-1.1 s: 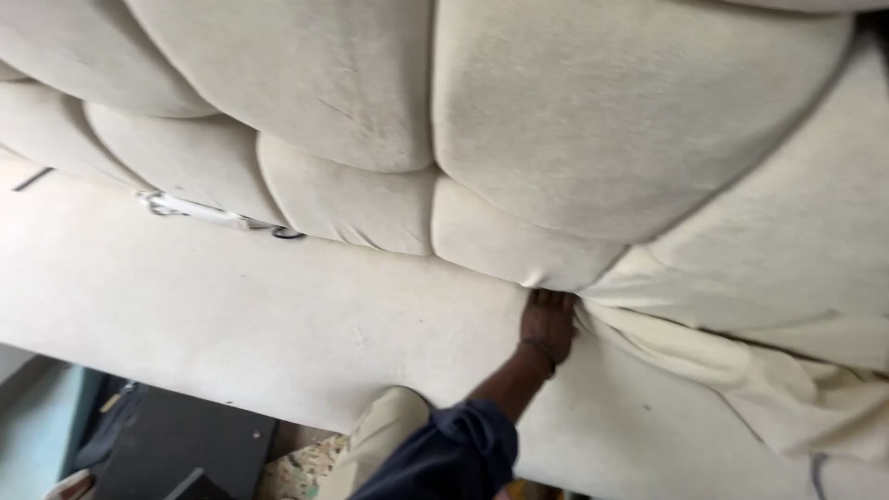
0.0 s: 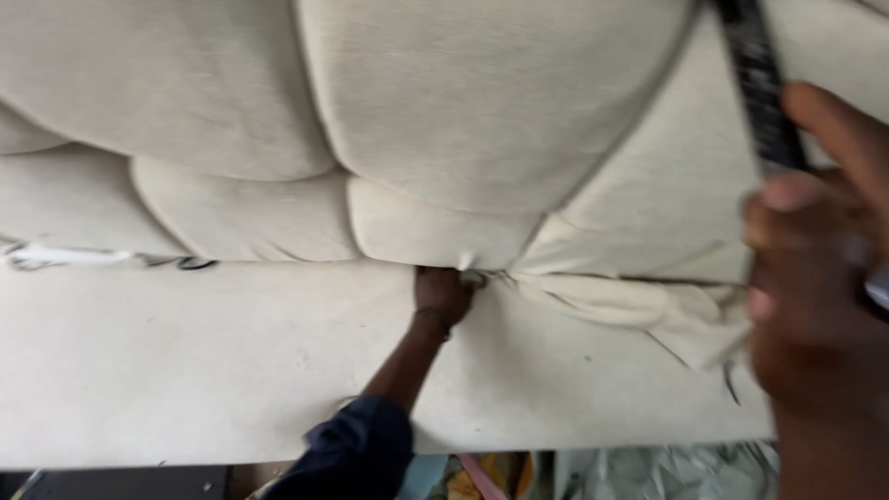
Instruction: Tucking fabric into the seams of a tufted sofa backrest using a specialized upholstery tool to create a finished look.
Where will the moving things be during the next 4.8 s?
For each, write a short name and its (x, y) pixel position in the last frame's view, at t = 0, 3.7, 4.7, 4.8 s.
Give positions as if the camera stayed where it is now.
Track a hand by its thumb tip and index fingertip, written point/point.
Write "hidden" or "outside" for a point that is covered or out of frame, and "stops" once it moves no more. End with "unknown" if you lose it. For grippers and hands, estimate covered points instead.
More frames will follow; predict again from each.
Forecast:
loose cream upholstery fabric: (653, 308) (628, 315) (640, 327) outside
left hand: (486, 285)/(458, 283) (393, 247)/(392, 239) (398, 255)/(393, 245) (363, 227)/(332, 234)

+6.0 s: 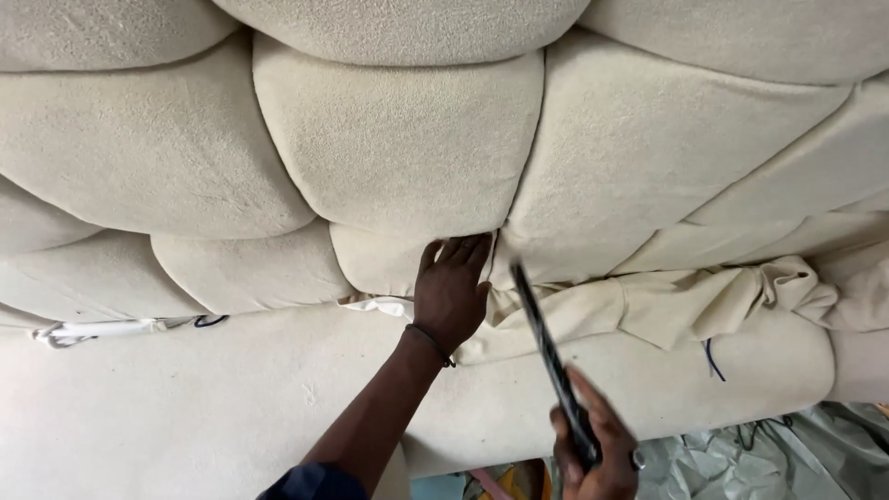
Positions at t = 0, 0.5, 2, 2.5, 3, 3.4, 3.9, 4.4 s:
black metal upholstery tucking tool: (553, 364) (528, 324) (549, 383) (536, 329) (511, 297) (536, 385) (543, 390) (553, 388)
loose cream upholstery fabric: (625, 308) (625, 308) (631, 296) (633, 288) (626, 293) (637, 289) (626, 296) (624, 301)
left hand: (488, 288)/(489, 236) (472, 286)/(492, 246) (530, 265)/(522, 259) (509, 278)/(500, 265) (499, 290)/(500, 260) (523, 309)/(494, 281) (537, 295)/(487, 273) (539, 300)/(485, 277)
right hand: (597, 395)/(585, 360) (547, 354)/(536, 320) (574, 427)/(558, 390) (562, 384)/(547, 343) (528, 336)/(520, 306) (544, 431)/(542, 400) (555, 435)/(562, 401) (577, 440)/(570, 404)

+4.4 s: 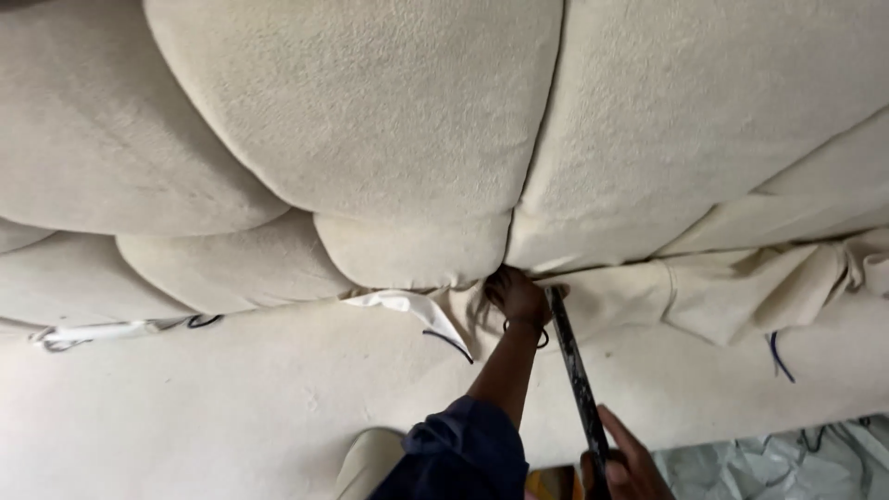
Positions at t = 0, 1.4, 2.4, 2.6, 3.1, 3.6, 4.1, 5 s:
black metal upholstery tucking tool: (583, 393) (524, 308) (510, 298) (517, 302) (544, 356) (559, 397) (548, 417) (597, 411)
loose cream upholstery fabric: (670, 294) (659, 286) (652, 286) (661, 287) stops
left hand: (566, 289)/(504, 265) (518, 313)/(474, 268) (496, 316)/(464, 278) (465, 362)/(453, 306) (505, 265)/(517, 209) (518, 271)/(517, 197) (519, 279)/(519, 199) (523, 276)/(515, 205)
right hand: (612, 458)/(603, 410) (545, 357)/(536, 314) (518, 322)/(522, 285) (517, 329)/(525, 290) (548, 411)/(557, 354) (559, 436)/(567, 402) (520, 461)/(553, 422) (614, 479)/(611, 417)

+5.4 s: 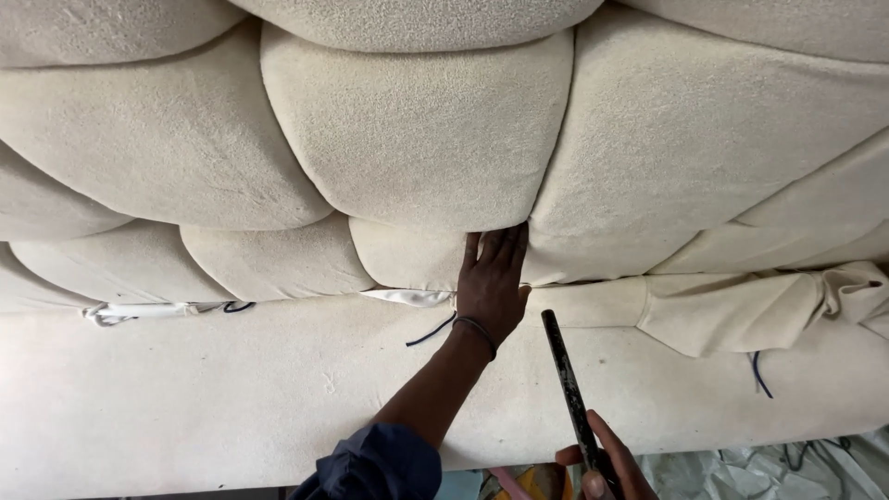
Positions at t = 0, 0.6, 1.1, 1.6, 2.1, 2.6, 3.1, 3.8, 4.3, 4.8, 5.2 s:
black metal upholstery tucking tool: (575, 403) (586, 348) (594, 385) (578, 372) (584, 362) (589, 363) (588, 366) (591, 367) (595, 370) (590, 358) (580, 362)
left hand: (528, 288)/(525, 222) (532, 289)/(528, 224) (569, 310)/(545, 233) (605, 305)/(614, 231) (524, 295)/(549, 235) (575, 309)/(566, 236) (611, 307)/(654, 228) (661, 304)/(704, 216) (692, 306)/(715, 202) (540, 292)/(565, 227) (547, 305)/(557, 233)
right hand: (597, 466)/(595, 416) (586, 392)/(597, 352) (595, 403)/(601, 393) (558, 396)/(576, 381) (572, 379)/(585, 373) (570, 377)/(583, 371) (568, 384)/(582, 375) (563, 384)/(582, 372) (570, 381)/(578, 364) (566, 372)/(575, 372) (553, 382)/(574, 367)

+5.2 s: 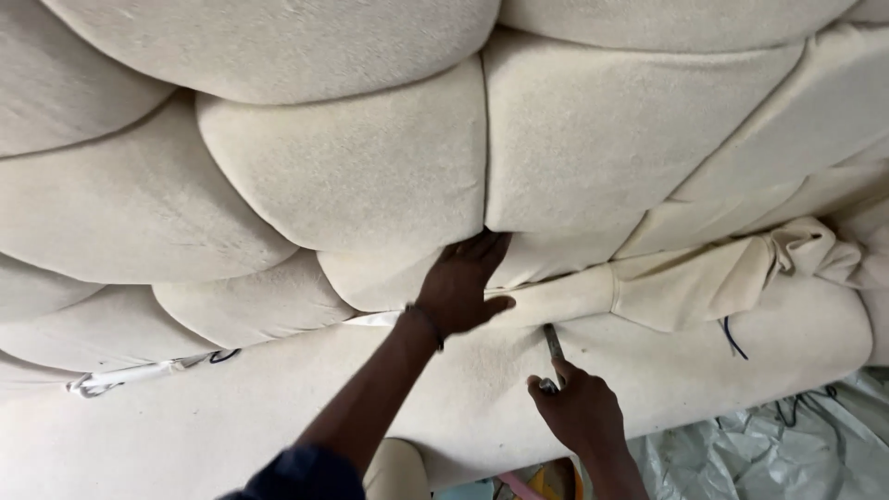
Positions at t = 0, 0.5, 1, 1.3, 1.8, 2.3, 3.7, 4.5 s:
black metal upholstery tucking tool: (556, 356) (556, 353) (556, 346) (557, 346) (550, 348) (516, 332) (481, 244) (519, 343)
left hand: (514, 307)/(511, 238) (554, 239)/(487, 214) (560, 202)/(530, 178) (585, 82)/(548, 82) (463, 271)/(455, 237) (468, 257)/(480, 231) (480, 216)/(505, 253) (479, 257)/(487, 214)
right hand: (532, 379)/(552, 361) (534, 379)/(552, 360) (537, 364)/(551, 370) (547, 360)/(557, 354) (539, 364)/(551, 355) (533, 368)/(532, 332) (473, 266)/(480, 242) (545, 373)/(535, 346)

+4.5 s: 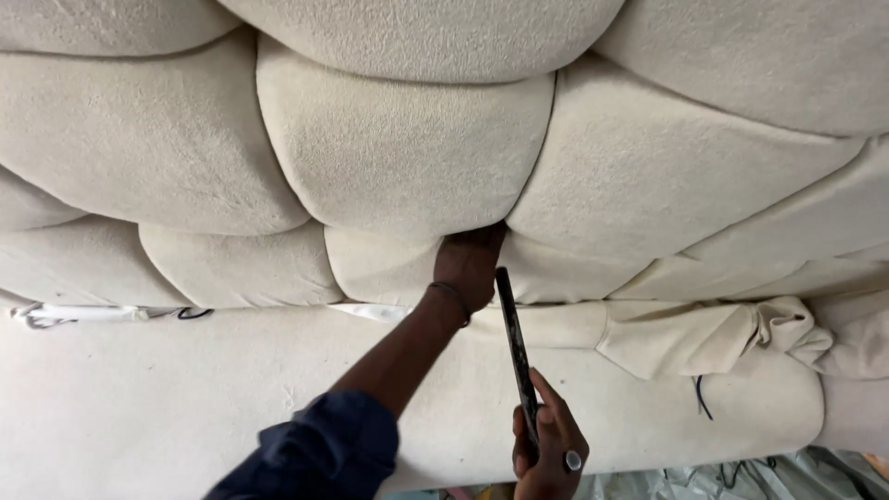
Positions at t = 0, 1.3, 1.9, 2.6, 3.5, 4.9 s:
black metal upholstery tucking tool: (521, 364) (495, 275) (500, 241) (507, 238) (505, 248) (487, 270)
left hand: (488, 266)/(507, 225) (482, 265)/(486, 222) (517, 253)/(507, 279) (524, 263)/(514, 265) (520, 253)/(507, 260) (368, 231)/(347, 211)
right hand: (544, 401)/(533, 369) (507, 295)/(502, 273) (520, 282)/(510, 256) (519, 260)/(505, 295) (516, 263)/(503, 266) (497, 282)/(494, 270)

